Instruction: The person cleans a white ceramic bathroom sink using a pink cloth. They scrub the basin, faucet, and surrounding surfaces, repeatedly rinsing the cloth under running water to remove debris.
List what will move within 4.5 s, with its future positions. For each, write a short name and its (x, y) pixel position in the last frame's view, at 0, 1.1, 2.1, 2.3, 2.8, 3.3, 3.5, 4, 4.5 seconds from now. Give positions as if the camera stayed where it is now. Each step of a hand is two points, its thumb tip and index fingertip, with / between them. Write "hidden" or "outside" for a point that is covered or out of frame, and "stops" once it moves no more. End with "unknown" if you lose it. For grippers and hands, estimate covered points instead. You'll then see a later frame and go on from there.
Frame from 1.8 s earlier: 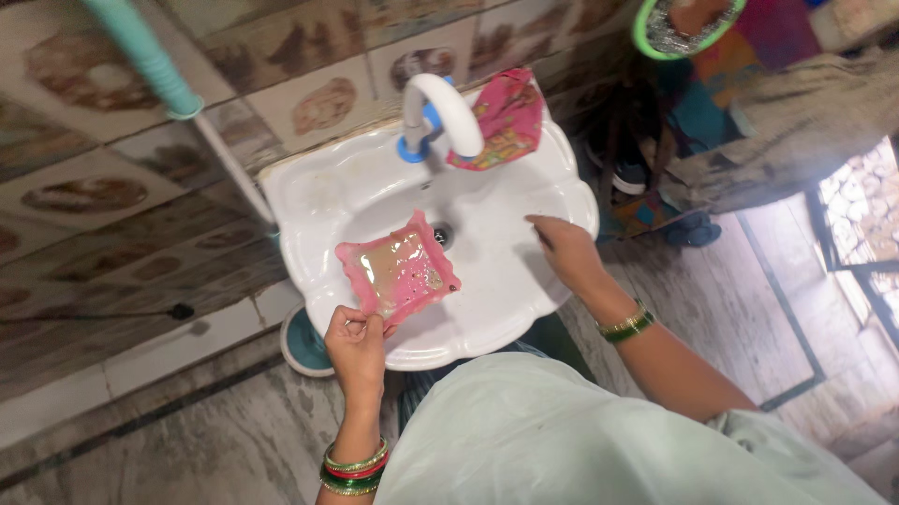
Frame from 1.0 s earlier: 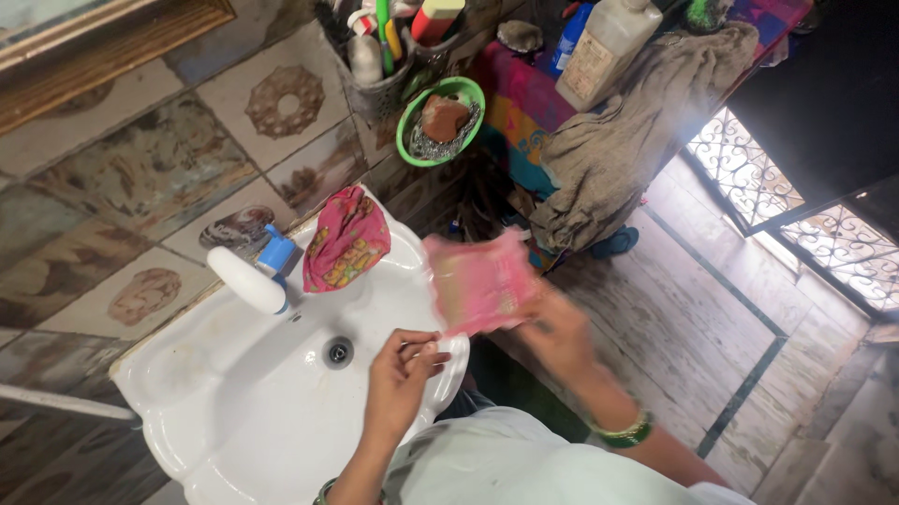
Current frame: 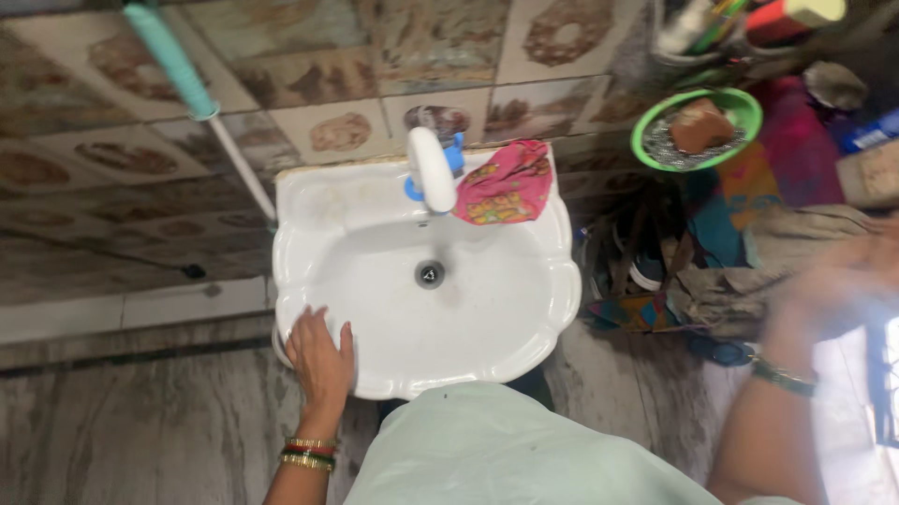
pink patterned cloth: (507, 185) (363, 197) (414, 290) (437, 332) (412, 326) (383, 337) (507, 308) (457, 206) (465, 214)
left hand: (349, 326)/(323, 309) (350, 313)/(303, 293) (363, 311)/(328, 282) (360, 309)/(325, 281) (357, 308)/(322, 283) (355, 307)/(320, 281) stops
right hand: (847, 215)/(861, 200) (358, 228)/(358, 196) (403, 323)/(409, 308) (453, 364)/(433, 349) (421, 373)/(398, 356) (399, 369)/(394, 365) (519, 334)/(519, 321) (472, 252)/(475, 219) (481, 250)/(474, 222)

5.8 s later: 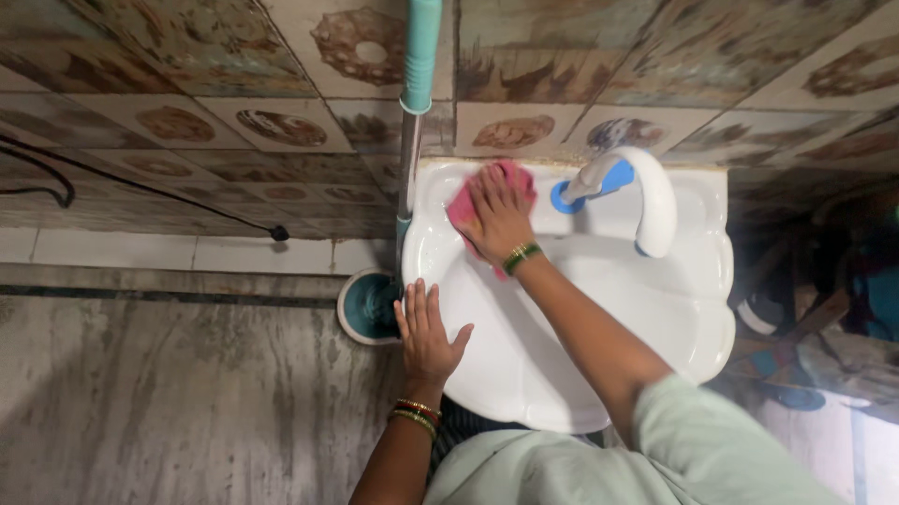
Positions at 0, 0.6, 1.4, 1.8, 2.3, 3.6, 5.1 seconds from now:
pink patterned cloth: (489, 199) (436, 217) (513, 345) (609, 295) (603, 282) (545, 229) (549, 241)
left hand: (470, 323)/(430, 284) (474, 330)/(424, 283) (446, 293)/(438, 258) stops
right hand: (459, 225)/(475, 178) (411, 251)/(407, 201) (490, 371)/(477, 345) (590, 308)/(594, 273) (585, 298)/(586, 275) (515, 250)/(544, 208) (541, 257)/(566, 210)

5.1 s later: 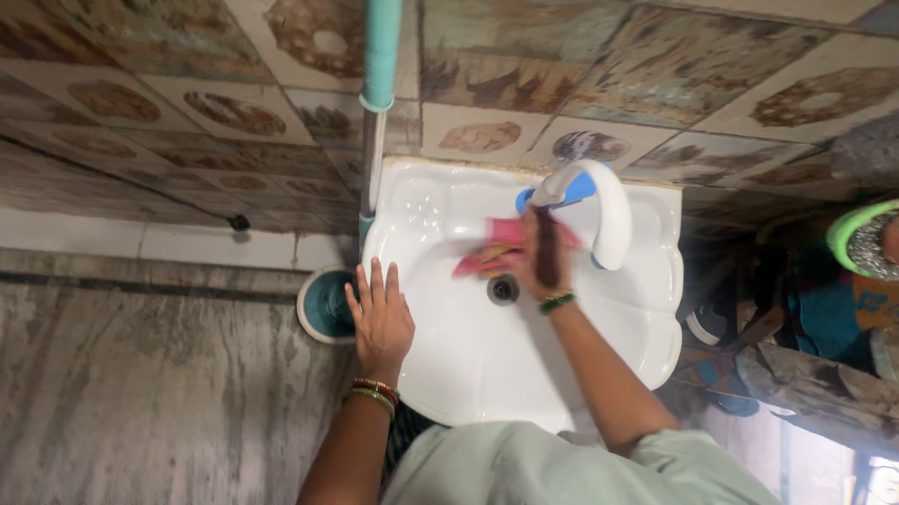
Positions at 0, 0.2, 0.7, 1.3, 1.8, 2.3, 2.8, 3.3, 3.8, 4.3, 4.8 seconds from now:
pink patterned cloth: (511, 244) (581, 247) (552, 285) (538, 337) (447, 349) (632, 206) (628, 201) (664, 224) (556, 164) (556, 164) (474, 200)
right hand: (503, 260)/(529, 213) (563, 253)/(566, 252) (532, 307)/(528, 277) (518, 356)/(516, 327) (442, 376)/(427, 347) (591, 225)/(613, 189) (592, 195)/(615, 168) (651, 267)/(651, 239) (586, 167)/(566, 163) (536, 179)/(573, 157) (427, 256)/(445, 203)

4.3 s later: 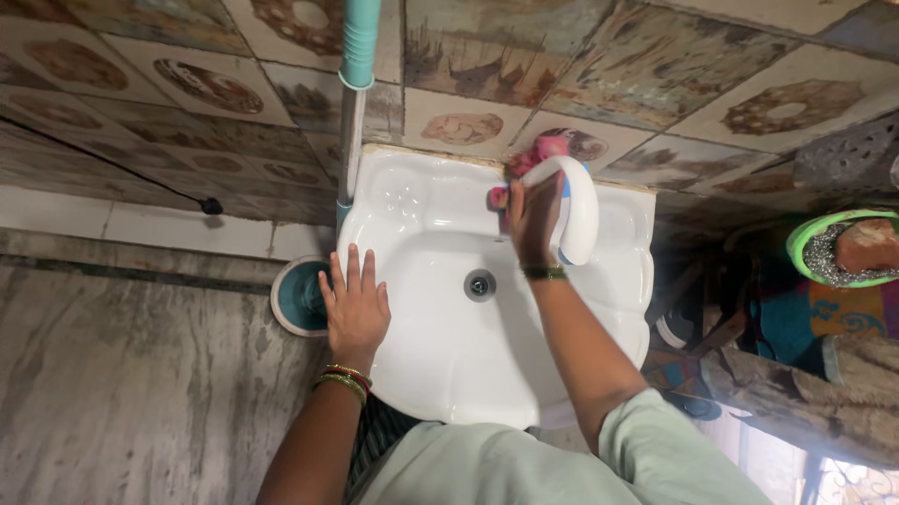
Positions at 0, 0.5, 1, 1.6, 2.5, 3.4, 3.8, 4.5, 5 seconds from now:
pink patterned cloth: (534, 166) (453, 197) (447, 215) (558, 239) (505, 276) (542, 215) (610, 203) (611, 235) (575, 238)
left hand: (384, 287)/(369, 252) (387, 282)/(372, 248) (390, 286)/(373, 254) (409, 293)/(368, 254) (411, 294)/(368, 253) (412, 296)/(369, 253) (401, 288)/(370, 252) (508, 262)/(511, 251) (388, 292)/(394, 248)
right hand: (514, 179)/(550, 160) (405, 252)/(424, 199) (404, 255)/(420, 206) (574, 237)/(568, 226) (524, 230)/(520, 237) (527, 243)/(530, 202) (550, 250)/(572, 216) (587, 264)/(581, 253) (548, 234)/(572, 218)

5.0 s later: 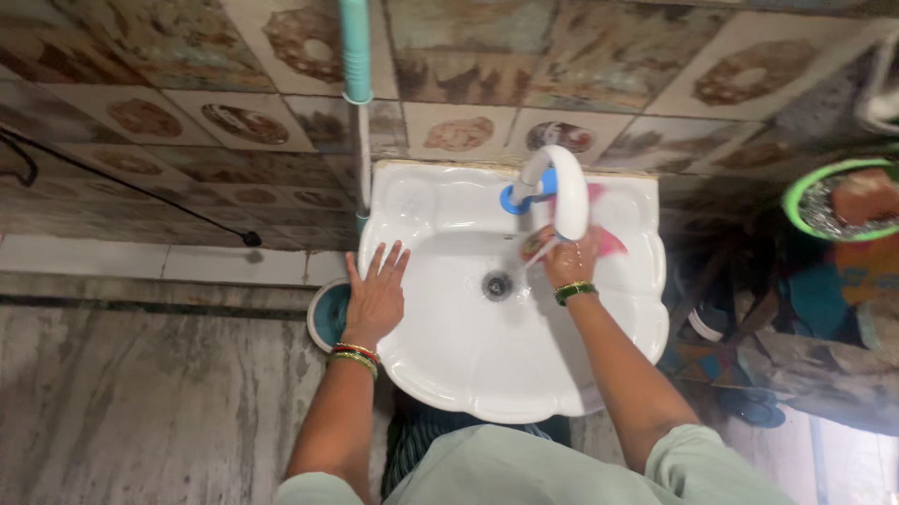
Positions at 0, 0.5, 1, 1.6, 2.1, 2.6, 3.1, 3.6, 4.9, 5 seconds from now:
pink patterned cloth: (576, 231) (443, 194) (452, 328) (498, 261) (481, 276) (481, 337) (619, 195) (624, 199) (507, 219) (477, 226)
left hand: (398, 292)/(402, 250) (404, 282)/(393, 243) (424, 294)/(400, 242) (396, 281)/(406, 248) stops
right hand: (548, 229)/(572, 212) (403, 221)/(411, 181) (447, 376)/(426, 337) (476, 296)/(472, 268) (452, 308)/(467, 291) (473, 374)/(468, 355) (576, 229)/(592, 188) (568, 221)/(595, 196) (503, 259)/(504, 220) (488, 257)/(481, 230)

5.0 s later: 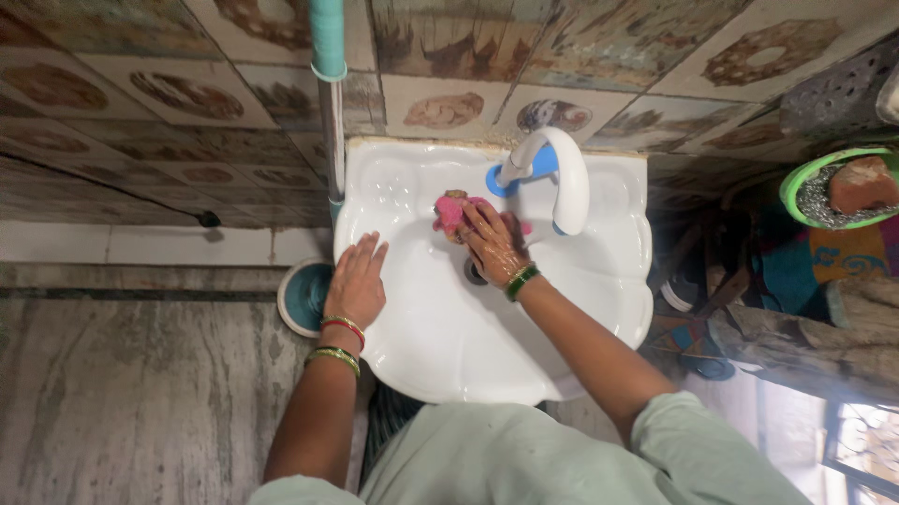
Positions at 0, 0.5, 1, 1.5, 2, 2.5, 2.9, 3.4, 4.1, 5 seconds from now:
pink patterned cloth: (464, 216) (449, 192) (421, 184) (547, 216) (534, 182) (530, 136) (540, 193) (509, 169) (585, 184) (479, 174)
left hand: (377, 276)/(385, 243) (380, 275)/(386, 244) (408, 286)/(378, 237) (406, 284)/(376, 239) (403, 284)/(374, 238) (403, 285)/(376, 241) (405, 286)/(379, 245) (398, 283)/(376, 245) (529, 198)/(534, 197) (481, 205)/(488, 183)
right hand: (475, 249)/(468, 221) (448, 171)/(445, 165) (395, 221)/(412, 177) (564, 228)/(570, 209) (551, 213)/(546, 213) (580, 151)/(543, 126) (558, 205)/(547, 206) (508, 191)/(519, 175) (612, 183)/(618, 163) (489, 223)/(487, 194)

